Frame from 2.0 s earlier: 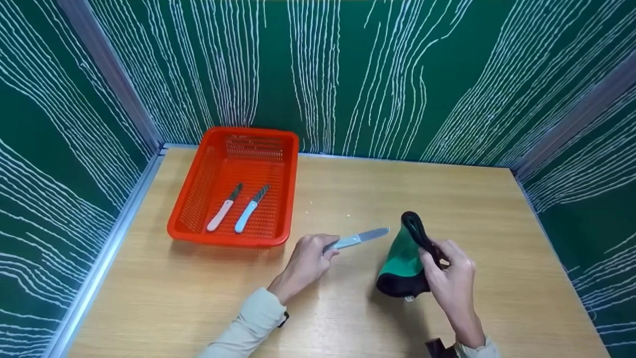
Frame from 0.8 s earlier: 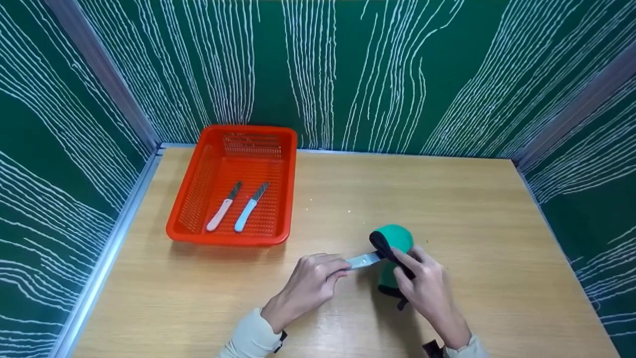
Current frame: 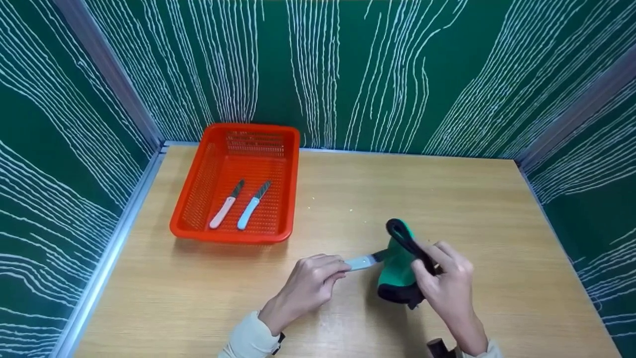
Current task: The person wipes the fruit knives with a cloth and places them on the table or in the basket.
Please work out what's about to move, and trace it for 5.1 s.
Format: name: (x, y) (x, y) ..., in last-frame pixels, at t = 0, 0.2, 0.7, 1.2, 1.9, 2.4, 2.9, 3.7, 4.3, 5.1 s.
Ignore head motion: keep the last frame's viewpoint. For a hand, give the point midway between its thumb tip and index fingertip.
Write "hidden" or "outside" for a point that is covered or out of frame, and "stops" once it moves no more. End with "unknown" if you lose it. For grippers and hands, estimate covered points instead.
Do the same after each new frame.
green cloth with black trim: (400, 264) (395, 258) (396, 249) (395, 267) (407, 264) (393, 254) (392, 257) (403, 264) (392, 252) (397, 272)
right hand: (429, 248) (412, 253) (398, 260) (416, 252) (444, 249) (388, 265) (402, 259) (435, 250) (387, 265) (416, 257)

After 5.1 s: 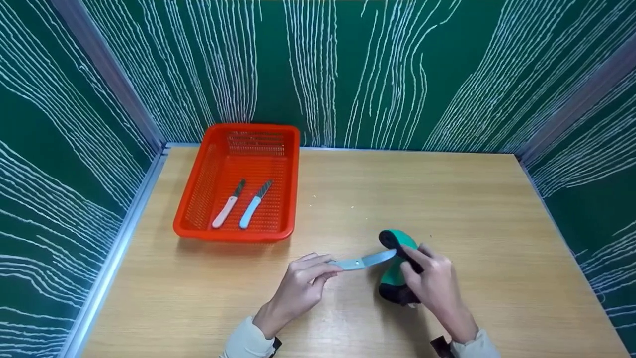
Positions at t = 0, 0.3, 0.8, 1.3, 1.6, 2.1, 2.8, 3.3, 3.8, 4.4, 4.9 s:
gray-green handled fruit knife: (360, 263) (340, 257) (362, 250) (360, 253) (355, 257) (357, 260) (355, 263) (356, 261) (353, 262) (355, 260) (357, 257)
green cloth with black trim: (399, 266) (397, 278) (402, 280) (395, 264) (395, 250) (390, 248) (391, 272) (396, 265) (392, 250) (392, 247) (404, 265)
right hand: (417, 252) (419, 258) (427, 259) (428, 249) (388, 256) (387, 256) (419, 254) (428, 251) (385, 263) (399, 254) (428, 250)

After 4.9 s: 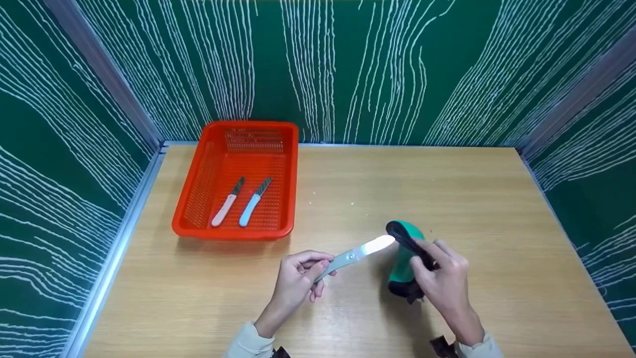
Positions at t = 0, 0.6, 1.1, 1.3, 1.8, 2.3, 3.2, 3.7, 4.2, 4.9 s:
gray-green handled fruit knife: (357, 254) (357, 263) (357, 260) (356, 262) (352, 261) (354, 261) (299, 222) (276, 197) (274, 199) (277, 206)
green cloth with black trim: (404, 262) (395, 250) (395, 245) (391, 266) (404, 260) (389, 248) (421, 259) (466, 242) (464, 244) (480, 247)
left hand: (344, 259) (353, 262) (348, 262) (347, 264) (347, 263) (351, 262) (297, 231) (288, 210) (284, 203) (282, 212)
right hand: (428, 246) (386, 261) (399, 252) (412, 249) (433, 247) (385, 260) (441, 238) (492, 220) (479, 230) (456, 239)

